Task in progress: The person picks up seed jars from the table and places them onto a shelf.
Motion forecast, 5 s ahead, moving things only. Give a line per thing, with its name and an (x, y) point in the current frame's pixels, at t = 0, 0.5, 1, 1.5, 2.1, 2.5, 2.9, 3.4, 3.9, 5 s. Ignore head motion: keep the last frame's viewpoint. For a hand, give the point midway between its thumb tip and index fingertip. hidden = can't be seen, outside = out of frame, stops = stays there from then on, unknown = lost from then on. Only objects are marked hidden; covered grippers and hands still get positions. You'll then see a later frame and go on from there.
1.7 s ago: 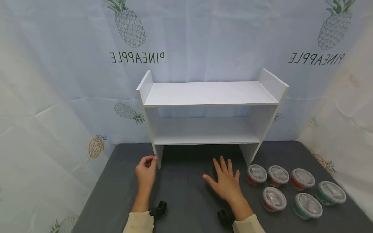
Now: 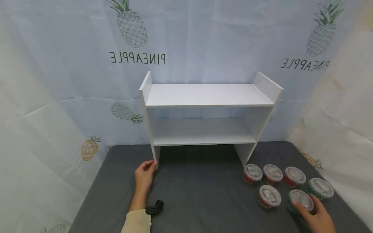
green-labeled seed jar: (300, 201) (300, 201) (308, 192) (259, 152) (212, 123) (203, 125) stops
right hand: (310, 201) (303, 207) (312, 193) (261, 151) (211, 120) (201, 122) (202, 121) (210, 122) (230, 155) (270, 191)

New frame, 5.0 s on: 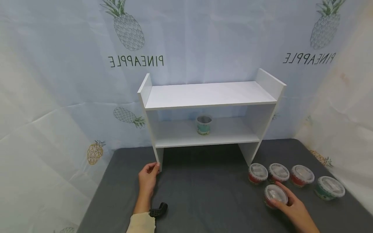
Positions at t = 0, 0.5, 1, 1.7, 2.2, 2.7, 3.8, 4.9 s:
red-labeled seed jar: (275, 196) (275, 196) (275, 197) (276, 194) (249, 130) (243, 124) stops
right hand: (276, 191) (276, 192) (275, 196) (276, 189) (249, 127) (243, 121) (254, 132) (344, 185)

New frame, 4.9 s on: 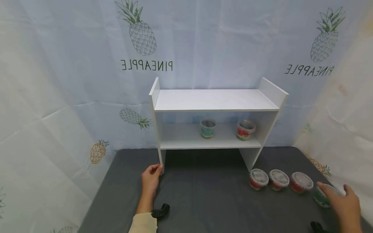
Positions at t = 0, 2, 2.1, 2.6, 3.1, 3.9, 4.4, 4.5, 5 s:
green-labeled seed jar: (325, 195) (318, 185) (306, 181) (233, 161) (183, 141) (170, 132) stops
right hand: (341, 191) (319, 179) (309, 177) (234, 160) (183, 137) (168, 127) (169, 126) (169, 127) (178, 136)

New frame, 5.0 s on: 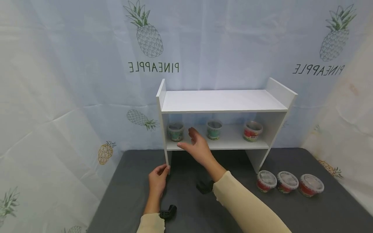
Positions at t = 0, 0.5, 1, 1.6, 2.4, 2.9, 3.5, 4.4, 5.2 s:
red-labeled seed jar: (311, 185) (311, 185) (311, 185) (311, 184) (315, 186) (314, 189) (317, 135) (266, 88) (266, 90)
right hand: (184, 137) (223, 165) (301, 170) (317, 185) (319, 186) (320, 187) (317, 134) (267, 80) (270, 81)

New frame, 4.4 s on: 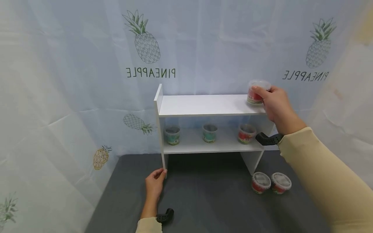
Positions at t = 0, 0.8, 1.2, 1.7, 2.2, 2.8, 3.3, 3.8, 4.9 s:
right hand: (259, 85) (261, 86) (267, 88) (284, 120) (294, 167) (284, 182) stops

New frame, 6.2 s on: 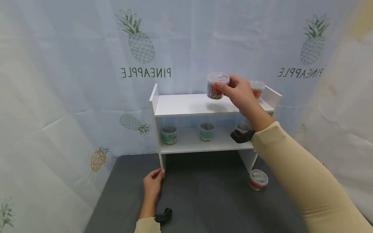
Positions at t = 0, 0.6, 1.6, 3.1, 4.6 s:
red-labeled seed jar: (217, 85) (211, 94) stops
right hand: (217, 81) (210, 89) (211, 90) (228, 92) (260, 179)

